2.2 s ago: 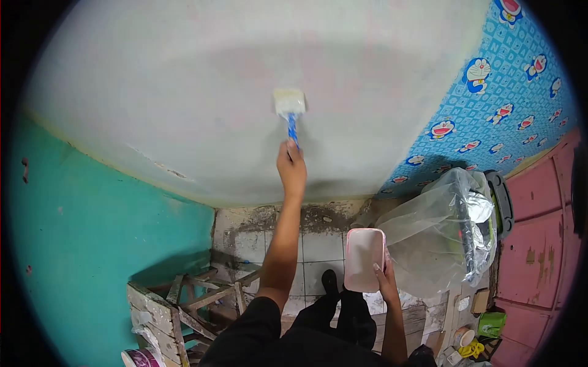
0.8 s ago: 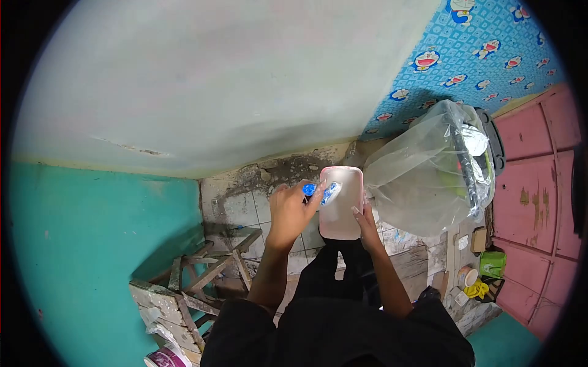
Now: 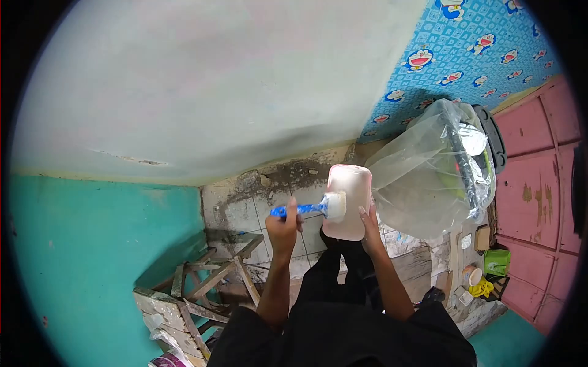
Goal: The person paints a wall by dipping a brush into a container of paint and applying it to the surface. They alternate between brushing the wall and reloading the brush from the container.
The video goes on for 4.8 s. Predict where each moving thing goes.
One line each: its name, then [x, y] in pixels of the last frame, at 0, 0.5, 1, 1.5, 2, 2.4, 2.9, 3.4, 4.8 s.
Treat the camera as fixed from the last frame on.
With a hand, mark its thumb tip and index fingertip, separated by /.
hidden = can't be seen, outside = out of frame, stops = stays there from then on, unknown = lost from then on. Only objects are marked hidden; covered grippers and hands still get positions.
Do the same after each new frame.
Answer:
blue-handled paintbrush: [319, 207] [322, 199] [294, 132] [307, 148] [301, 149] [284, 128] [292, 141] [302, 154] [313, 157]
pink rectangular paint container: [348, 203] [358, 186] [366, 178] [367, 192] [357, 195] [348, 192] [353, 192] [354, 195] [363, 196]
left hand: [293, 202]/[298, 214] [308, 217]/[312, 220] [295, 145]/[300, 151] [309, 156]/[311, 162] [300, 151]/[305, 157] [283, 140]/[292, 145] [295, 149]/[297, 154] [301, 158]/[306, 163] [313, 162]/[316, 167]
right hand: [360, 210]/[364, 195] [370, 195]/[374, 182] [375, 185]/[382, 173] [375, 198]/[382, 187] [364, 200]/[371, 189] [356, 197]/[361, 182] [360, 197]/[367, 184] [360, 201]/[368, 187] [369, 202]/[377, 190]

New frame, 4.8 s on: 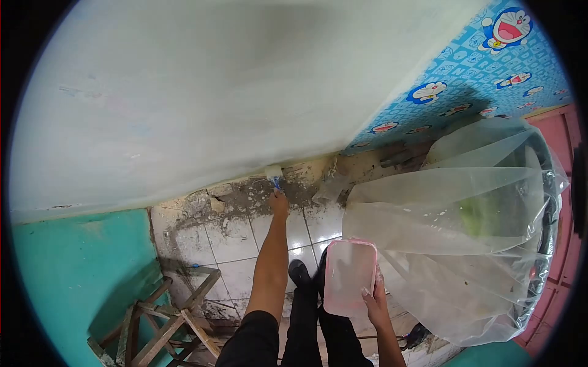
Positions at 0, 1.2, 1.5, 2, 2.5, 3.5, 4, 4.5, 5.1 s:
blue-handled paintbrush: [276, 180] [280, 173] [290, 168] [253, 139] [290, 168] [106, 175] [239, 185] [220, 180] [225, 180]
pink rectangular paint container: [350, 278] [361, 281] [367, 281] [372, 282] [367, 279] [332, 299] [328, 299] [313, 301] [305, 298]
left hand: [274, 188]/[279, 194] [284, 185]/[289, 191] [293, 174]/[301, 182] [266, 186]/[289, 185] [295, 181]/[296, 186] [119, 217]/[146, 209] [240, 197]/[244, 205] [217, 192]/[228, 200] [228, 195]/[235, 200]
right hand: [360, 292]/[374, 266] [371, 297]/[385, 268] [379, 296]/[391, 268] [384, 297]/[398, 266] [379, 293]/[391, 265] [345, 314]/[361, 279] [340, 313]/[356, 280] [326, 316]/[340, 283] [316, 311]/[331, 279]

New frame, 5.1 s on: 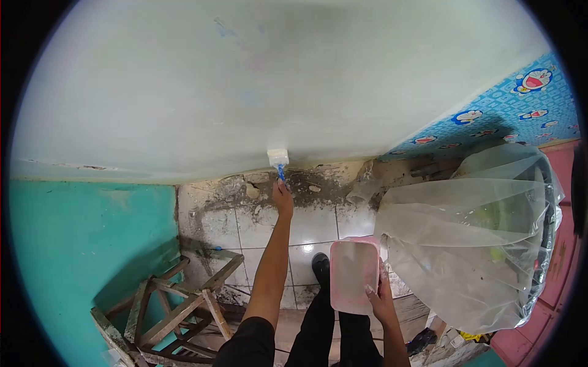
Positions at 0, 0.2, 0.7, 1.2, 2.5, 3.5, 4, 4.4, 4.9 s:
blue-handled paintbrush: [280, 165] [291, 176] [285, 162] [202, 132] [128, 78] [76, 108] [230, 156] hidden [198, 157]
pink rectangular paint container: [355, 277] [358, 276] [363, 284] [361, 300] [372, 312] [368, 313] [374, 314] [400, 350] [426, 358]
left hand: [281, 179]/[286, 186] [291, 186]/[294, 194] [280, 174]/[290, 180] [208, 172]/[230, 173] [128, 144]/[165, 141] [76, 174]/[114, 169] [225, 177]/[238, 183] [22, 186]/[54, 193] [192, 186]/[212, 194]
right hand: [364, 289]/[379, 261] [368, 290]/[382, 262] [373, 297]/[388, 267] [373, 314]/[390, 281] [387, 326]/[399, 292] [381, 327]/[392, 294] [390, 327]/[404, 293] [425, 363]/[443, 315] outside/[480, 306]

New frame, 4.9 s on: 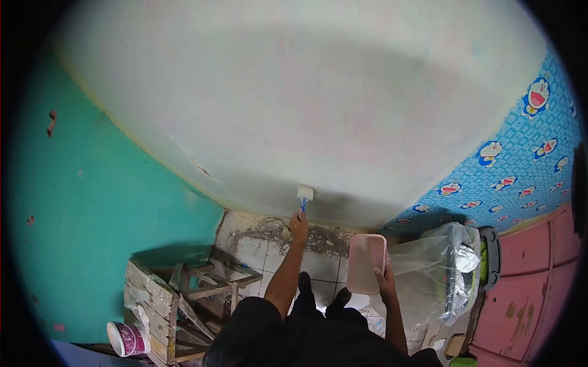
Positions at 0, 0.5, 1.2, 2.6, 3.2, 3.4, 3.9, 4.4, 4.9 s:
blue-handled paintbrush: [304, 200] [298, 177] [324, 226] [312, 240] [296, 179] [300, 194] [296, 179] [288, 151] [306, 197]
pink rectangular paint container: [367, 264] [343, 252] [338, 239] [352, 234] [360, 241] [363, 247] [361, 241] [362, 241] [375, 247]
left hand: [300, 209]/[302, 215] [287, 192]/[292, 200] [323, 214]/[311, 224] [293, 253]/[300, 253] [291, 195]/[294, 197] [298, 205]/[299, 209] [292, 187]/[297, 197] [287, 172]/[292, 177] [304, 205]/[305, 210]
right hand: [374, 271]/[384, 253] [352, 261]/[362, 244] [351, 246]/[357, 230] [363, 243]/[368, 230] [370, 251]/[376, 240] [373, 257]/[378, 247] [372, 251]/[376, 240] [372, 251]/[378, 239] [384, 258]/[390, 247]

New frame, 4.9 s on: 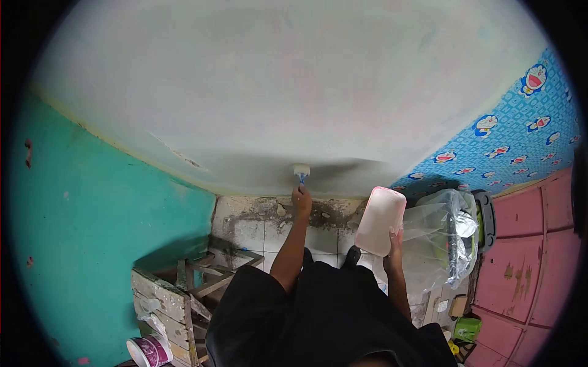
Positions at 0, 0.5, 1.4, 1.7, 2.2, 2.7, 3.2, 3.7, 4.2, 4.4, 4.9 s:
blue-handled paintbrush: [302, 176] [287, 115] [275, 143] [268, 128] [290, 181] [247, 115] [292, 180] [287, 161] [271, 119] [293, 157] [305, 164]
pink rectangular paint container: [380, 221] [370, 218] [356, 227] [348, 226] [361, 233] [357, 230] [361, 232] [362, 226] [360, 219] [368, 220] [381, 222]
left hand: [302, 184]/[303, 189] [289, 143]/[297, 144] [272, 156]/[280, 164] [268, 149]/[273, 152] [288, 187]/[292, 194] [248, 142]/[260, 144] [291, 192]/[293, 196] [285, 168]/[291, 178] [271, 143]/[280, 145] [294, 173]/[296, 178] [303, 170]/[310, 181]
right hand: [392, 232]/[395, 219] [383, 227]/[385, 214] [367, 237]/[372, 223] [361, 235]/[366, 219] [373, 242]/[378, 229] [369, 239]/[373, 224] [372, 241]/[378, 225] [372, 235]/[377, 220] [373, 226]/[378, 210] [379, 227]/[384, 213] [392, 229]/[395, 215]

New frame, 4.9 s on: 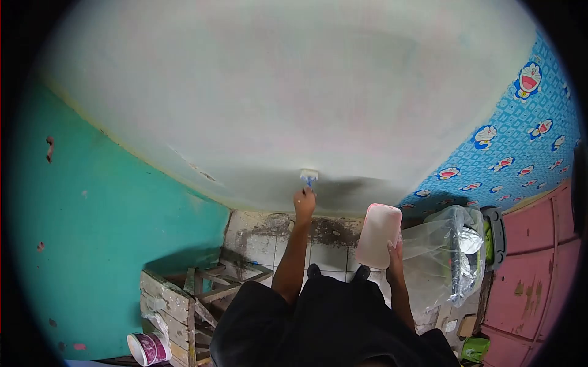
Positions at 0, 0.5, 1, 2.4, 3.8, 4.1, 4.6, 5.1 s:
blue-handled paintbrush: [309, 181] [290, 105] [305, 189] [306, 177] [295, 154] [277, 159] outside [285, 157]
pink rectangular paint container: [379, 237] [379, 237] [380, 235] [365, 238] [375, 233] [360, 232] [339, 239] [349, 229]
left hand: [307, 186]/[313, 197] [291, 135]/[303, 137] [302, 199]/[307, 205] [305, 195]/[310, 197] [298, 180]/[302, 183] [271, 164]/[279, 171] outside [285, 181]/[291, 186]
right hand: [389, 244]/[394, 230] [390, 242]/[394, 226] [391, 242]/[396, 226] [376, 244]/[384, 228] [387, 240]/[394, 223] [372, 240]/[379, 222] [351, 245]/[356, 228] [361, 235]/[367, 217]

